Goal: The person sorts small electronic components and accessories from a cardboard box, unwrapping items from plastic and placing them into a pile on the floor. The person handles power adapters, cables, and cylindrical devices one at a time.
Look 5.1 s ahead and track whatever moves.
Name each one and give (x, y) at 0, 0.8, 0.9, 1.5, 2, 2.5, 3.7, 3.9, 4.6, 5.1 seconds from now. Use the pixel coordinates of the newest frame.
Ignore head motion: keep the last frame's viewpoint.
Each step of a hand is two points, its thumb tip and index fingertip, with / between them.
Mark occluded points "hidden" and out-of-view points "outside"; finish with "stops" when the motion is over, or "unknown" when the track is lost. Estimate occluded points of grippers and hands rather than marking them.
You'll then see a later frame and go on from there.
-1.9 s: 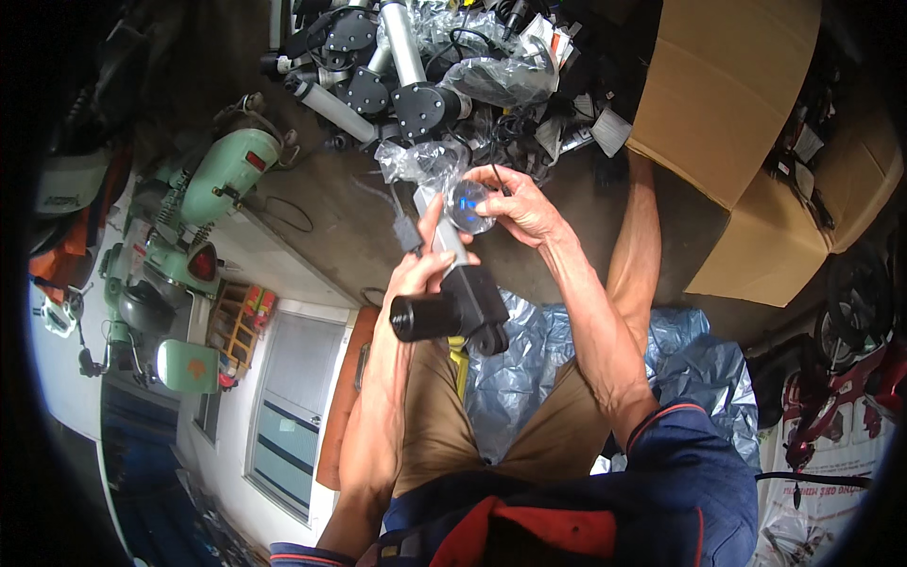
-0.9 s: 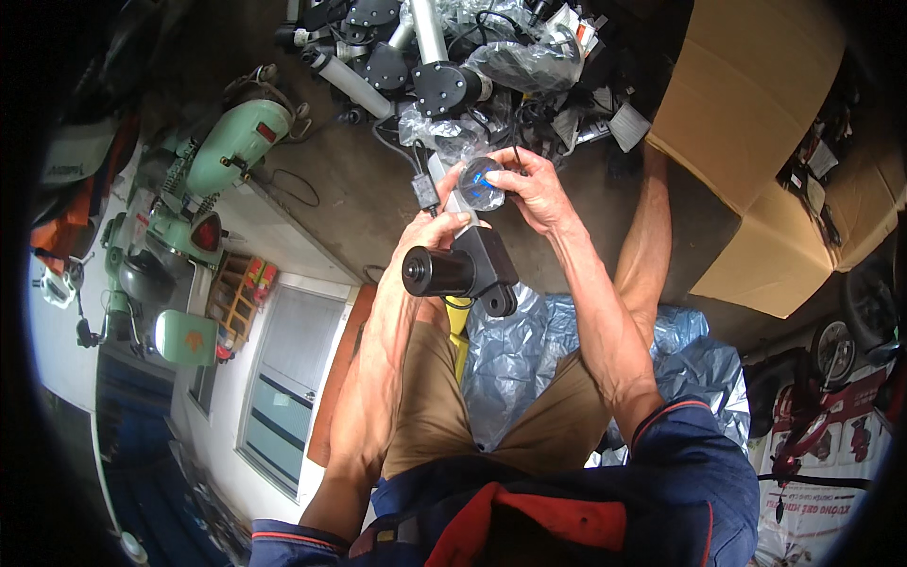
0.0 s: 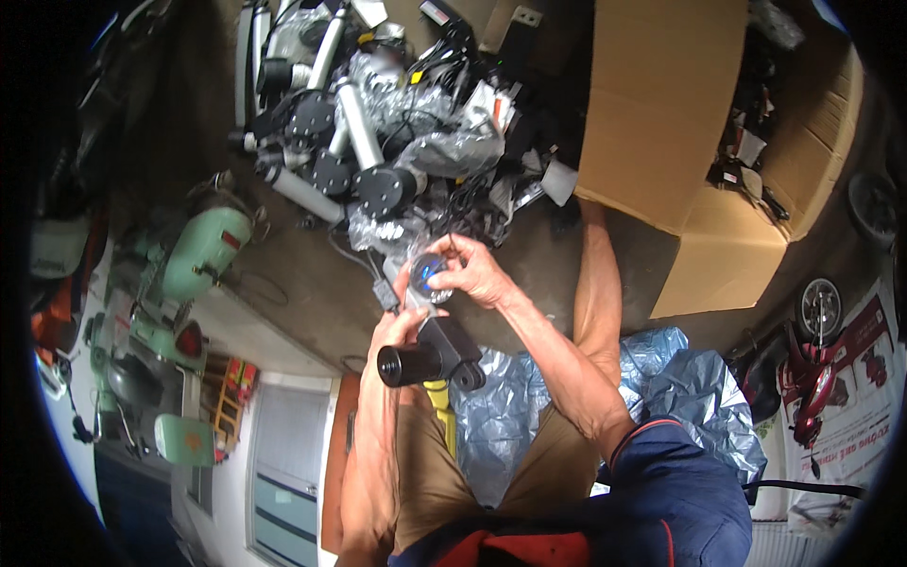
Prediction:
silver linear actuator with black motor: (428, 340) (399, 307) (403, 285) (419, 216) (456, 204) (455, 222) stops
linear actuator with warning tags and coiled cable: hidden hidden hidden hidden hidden hidden (739, 129) (740, 127) (742, 120) (787, 144)
left hand: (423, 309)/(413, 267) (415, 285)/(386, 247) (420, 265)/(395, 235) (439, 195)/(427, 208) (464, 190)/(440, 200) (469, 240)/(462, 233) (727, 158)/(709, 147) (719, 149)/(699, 135) (723, 163)/(722, 150) (714, 163)/(706, 145)
right hand: (432, 284)/(429, 255) (527, 113)/(549, 102) (534, 68)/(563, 68) (483, 28)/(511, 27) (506, 16)/(524, 18) (493, 69)/(515, 57) (747, 118)/(758, 118) (743, 134)/(755, 137) (732, 124)/(751, 124) (776, 176)/(797, 186)

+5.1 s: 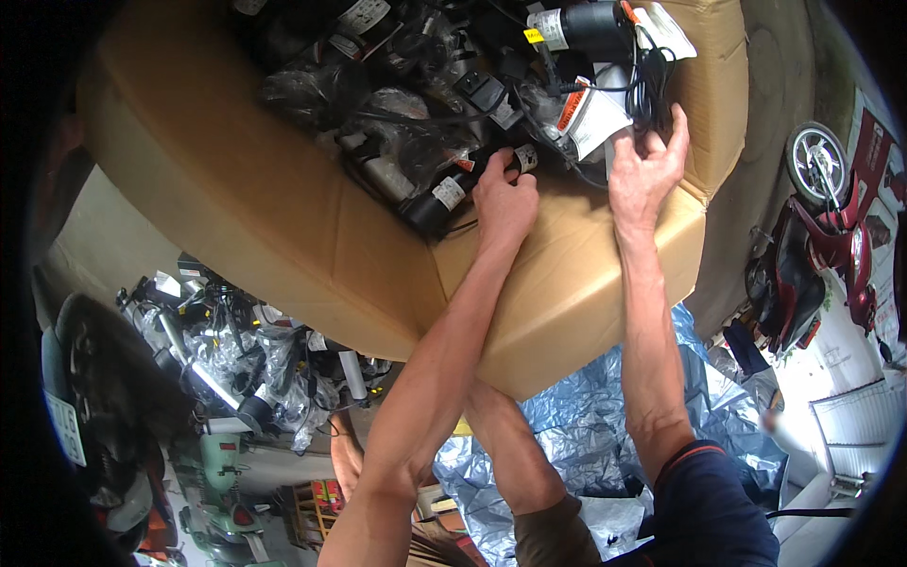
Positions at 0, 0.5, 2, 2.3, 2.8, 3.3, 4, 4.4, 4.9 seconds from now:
linear actuator with warning tags and coiled cable: (602, 64) (614, 93) (521, 47) (521, 47) (521, 47) hidden hidden hidden hidden
linear actuator with white-labelled black motor: (363, 20) (363, 20) (363, 20) (357, 24) (371, 14) (393, 69) (400, 160) (387, 154) (389, 150)
left hand: (521, 175)/(506, 152) (497, 170)/(481, 144) (407, 135)/(371, 113) (404, 53)/(351, 52) outside/(342, 26) (404, 110)/(349, 79) (415, 207)/(381, 165) stops
right hand: (622, 125)/(674, 106) (626, 168)/(685, 156) (397, 194)/(383, 180) (408, 200)/(391, 184) (409, 195)/(395, 181) (401, 186)/(386, 171) (422, 287)/(420, 279) (322, 67)/(349, 35) (359, 25)/outside

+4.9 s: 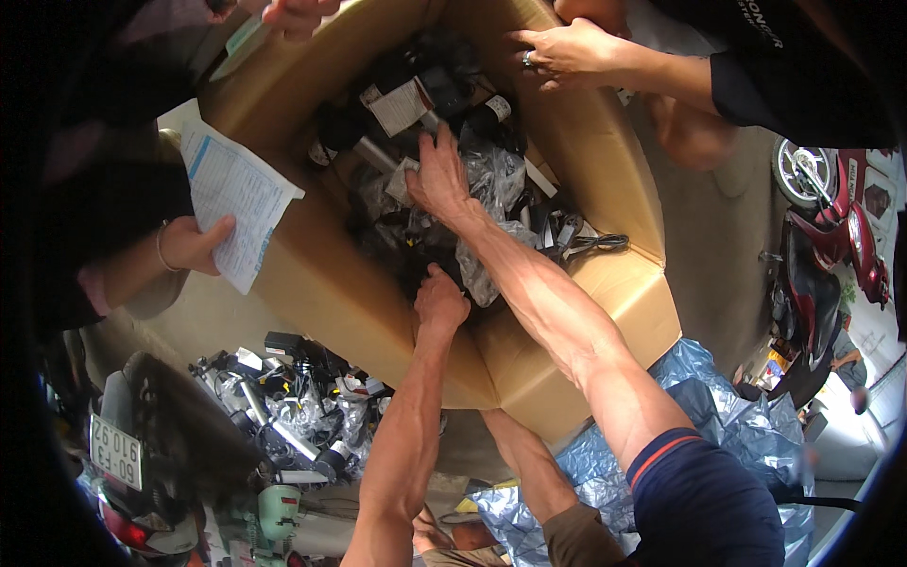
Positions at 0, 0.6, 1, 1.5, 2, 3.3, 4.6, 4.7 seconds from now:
silver linear actuator with round black gearbox: (309, 451) (309, 451) (309, 451) (315, 442) (359, 535) outside (449, 530) (460, 532)
left hand: (462, 300)/(435, 273) (504, 389)/(486, 368) (368, 485)/(361, 487) (326, 463)/(329, 454) (338, 459)/(351, 452) outside outside/(443, 565) outside/(460, 562)
right hand: (406, 174)/(433, 134) (483, 212)/(495, 167) (358, 441)/(347, 417) (311, 447)/(319, 433) (354, 528)/(360, 516) outside (422, 550)/(418, 539) (435, 546)/(430, 536)

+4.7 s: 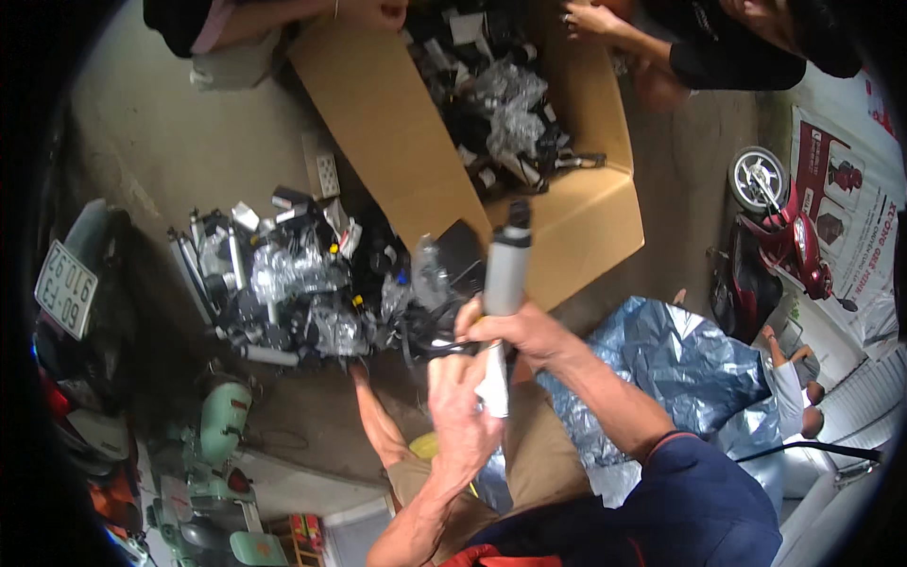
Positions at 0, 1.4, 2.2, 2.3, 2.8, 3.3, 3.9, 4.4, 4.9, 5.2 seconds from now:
silver linear actuator with round black gearbox: (502, 298) (293, 411) (358, 397) (366, 380) (386, 402) outside (616, 139) (509, 32) hidden hidden
clear plastic bag with black cable: (295, 274) (295, 274) (297, 298) (325, 313) (385, 341) (427, 493) (562, 63) hidden hidden hidden
left hand: (497, 376)/(495, 351) (287, 399)/(289, 400) (356, 381)/(341, 346) (365, 361)/(352, 323) (419, 413)/(401, 373) outside/(531, 546) (614, 153)/(624, 127) (517, 24)/(467, 25) (354, 335)/(344, 342) (285, 348)/(272, 347)
right hand: (468, 331)/(459, 326) (346, 372)/(342, 369) (410, 394)/(420, 400) (464, 420)/(468, 420) (528, 441)/(515, 426) (635, 538)/(615, 533) (615, 192)/(595, 166) (534, 49)/(531, 38) (394, 289)/(393, 254) (293, 294)/(303, 275)

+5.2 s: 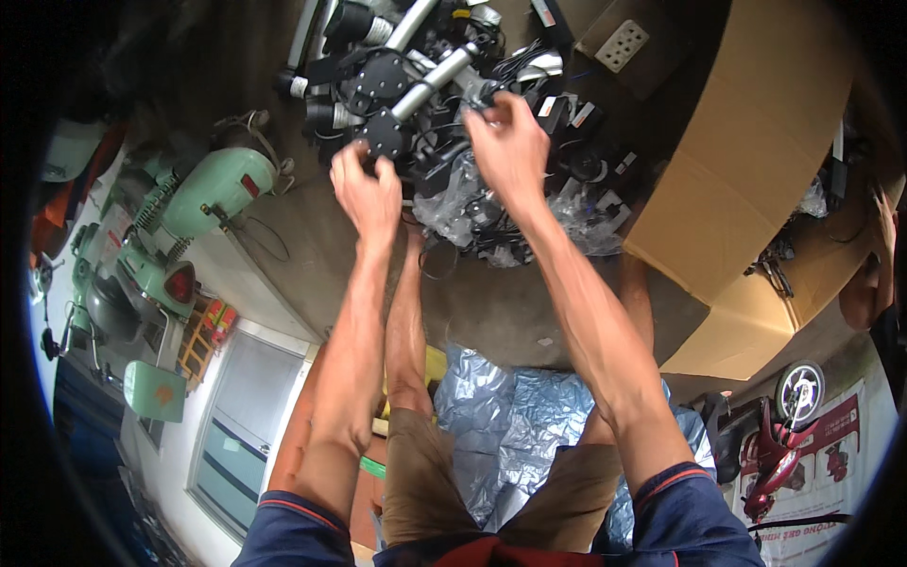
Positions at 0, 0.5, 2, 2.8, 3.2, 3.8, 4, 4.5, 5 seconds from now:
silver linear actuator with black motor: hidden hidden (592, 209) (690, 537) hidden (833, 461) (832, 274) (800, 221) (783, 213)
round blue-button remote in plastic wrap: (588, 215) (588, 215) (606, 338) outside hidden (756, 539) (777, 353) (753, 278) hidden
left hand: (382, 163)/(364, 147) (399, 77)/(349, 47) (589, 239)/(585, 207) outside/(656, 551) unknown
right hand: (475, 116)/(502, 105) (439, 97)/(457, 86) (596, 355)/(592, 292) outside unknown

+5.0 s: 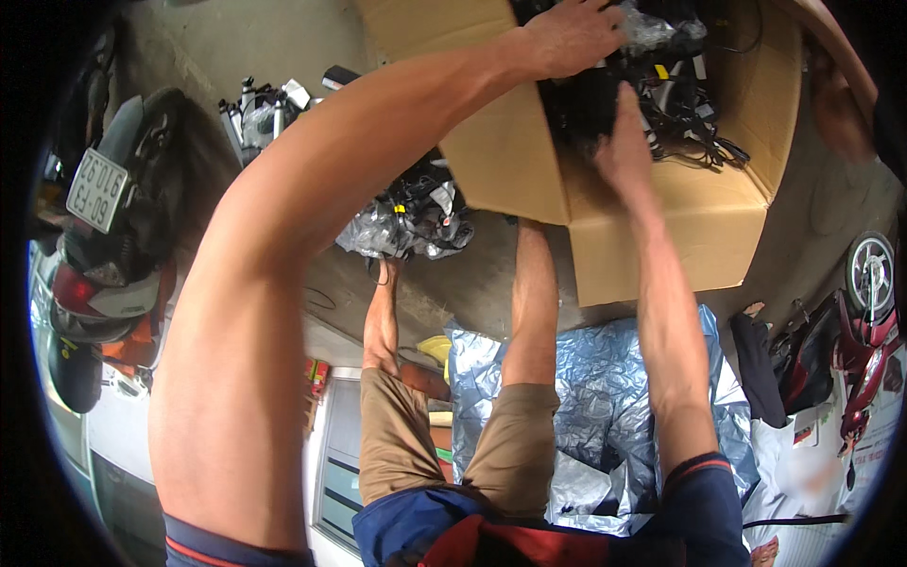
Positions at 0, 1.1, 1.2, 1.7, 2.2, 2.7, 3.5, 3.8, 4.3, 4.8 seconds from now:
linear actuator in clear plastic bag: (376, 230) (376, 230) (376, 230) (376, 230) (376, 230) (387, 229) (309, 335) (320, 318) (301, 345) (295, 308)
left hand: (589, 47)/(602, 35) (438, 248)/(437, 234) (440, 251)/(439, 238) (409, 180)/(411, 165) (325, 233)/(325, 227) (379, 255)/(362, 226) (292, 370)/(276, 353) (290, 345)/(287, 323) (257, 368)/(261, 329) (245, 348)/(256, 309)
right hand: (603, 130)/(622, 90) (501, 199)/(516, 182) (501, 202)/(515, 195) (412, 148)/(412, 147) (372, 289)/(362, 286) (376, 337)/(370, 331) (296, 252)/(292, 255) (357, 288)/(361, 270) (359, 374)/(363, 368) (302, 397)/(311, 395)

